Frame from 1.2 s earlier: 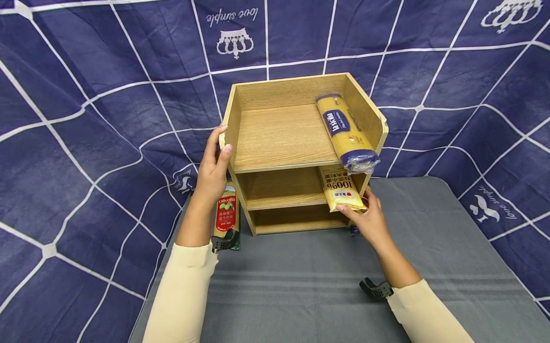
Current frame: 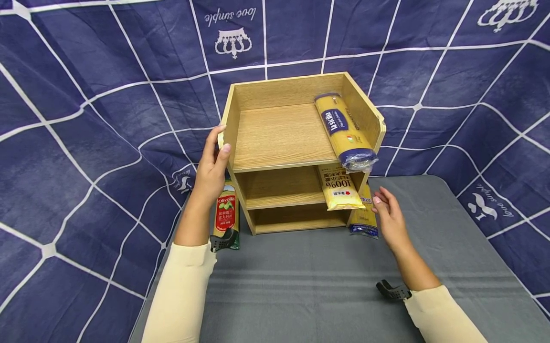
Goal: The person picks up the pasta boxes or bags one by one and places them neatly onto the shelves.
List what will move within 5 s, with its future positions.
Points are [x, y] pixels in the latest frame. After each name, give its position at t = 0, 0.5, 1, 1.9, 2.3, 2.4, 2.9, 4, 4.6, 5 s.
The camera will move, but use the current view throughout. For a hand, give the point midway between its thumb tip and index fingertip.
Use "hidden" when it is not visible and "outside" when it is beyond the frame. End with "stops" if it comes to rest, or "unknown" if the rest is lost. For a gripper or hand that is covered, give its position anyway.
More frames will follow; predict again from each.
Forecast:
right hand: [379, 193] [376, 203] [375, 213] [361, 224] [359, 226] [358, 225] [362, 222] [367, 221] stops

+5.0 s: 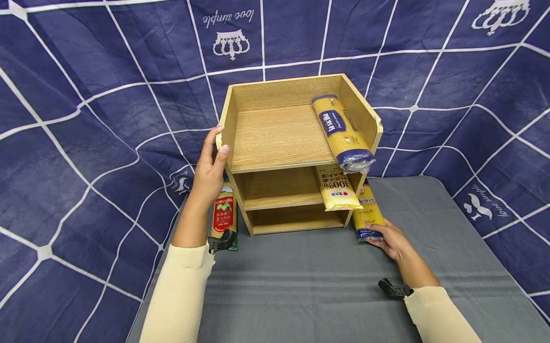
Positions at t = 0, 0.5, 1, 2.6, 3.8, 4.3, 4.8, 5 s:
blue and yellow Ankara spaghetti bag: [367, 207] [369, 203] [371, 198] [385, 167] [394, 139] [398, 125] [403, 109] [397, 107]
right hand: [368, 222] [371, 221] [373, 216] [389, 184] [403, 162] unknown

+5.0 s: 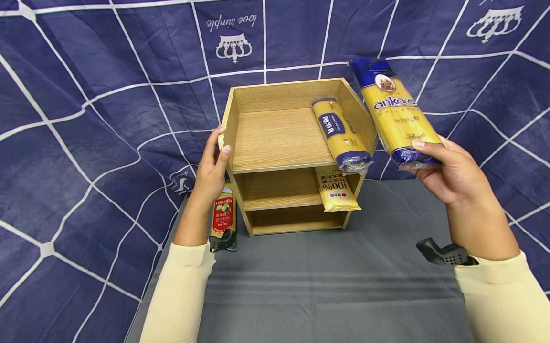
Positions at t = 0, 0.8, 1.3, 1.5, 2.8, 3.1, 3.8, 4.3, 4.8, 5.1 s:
blue and yellow Ankara spaghetti bag: [394, 111] [354, 125] [335, 134] [328, 137] [313, 150] [313, 150] [310, 140] stops
right hand: [411, 135] [369, 147] [349, 153] [341, 155] [319, 175] [316, 184] [311, 171] [308, 166] [302, 179] [302, 188]

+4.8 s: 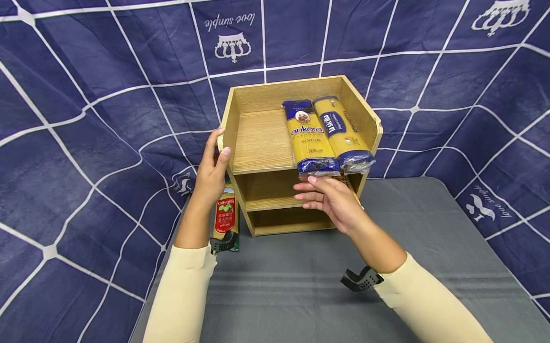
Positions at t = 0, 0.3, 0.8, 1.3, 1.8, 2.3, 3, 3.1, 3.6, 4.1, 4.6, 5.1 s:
left hand: [221, 137] [221, 137] [221, 136] [218, 140] [200, 159] [186, 183] [177, 211] [176, 215] [174, 232] [173, 242] [182, 249] [183, 250]
right hand: [302, 179] [302, 188] [340, 160] [385, 120] [390, 107] [374, 109] stops

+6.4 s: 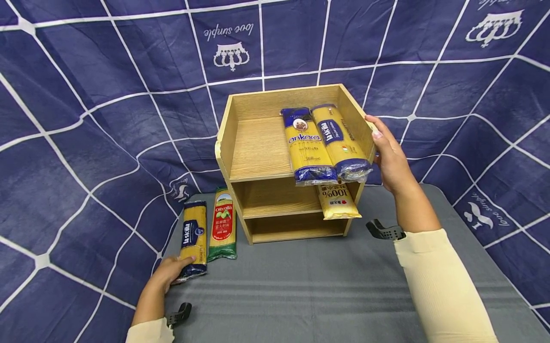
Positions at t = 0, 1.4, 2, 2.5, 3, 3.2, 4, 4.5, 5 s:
navy-ended La Sicilia spaghetti bag: [194, 238] [195, 240] [195, 241] [193, 236] [193, 228] [193, 224] [192, 214] [188, 207] [183, 198]
left hand: [186, 264] [191, 262] [188, 261] [186, 258] [186, 254] [187, 251] [184, 241] [179, 234] [174, 225]

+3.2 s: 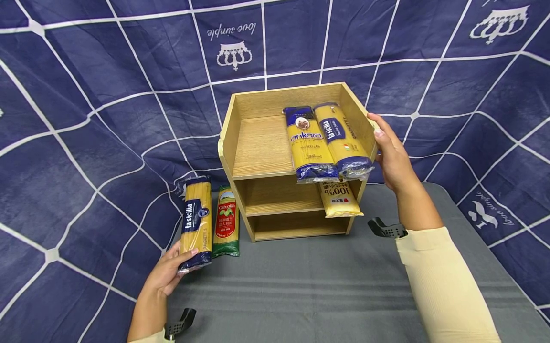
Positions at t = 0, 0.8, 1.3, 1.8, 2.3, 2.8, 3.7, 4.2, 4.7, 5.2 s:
navy-ended La Sicilia spaghetti bag: [197, 221] [195, 211] [191, 203] [187, 195] [182, 183] [183, 170] [196, 149] [209, 148] [226, 150] [243, 155]
left hand: [190, 247] [188, 238] [183, 230] [178, 222] [174, 210] [177, 199] [191, 180] [204, 181] [220, 184] [235, 190]

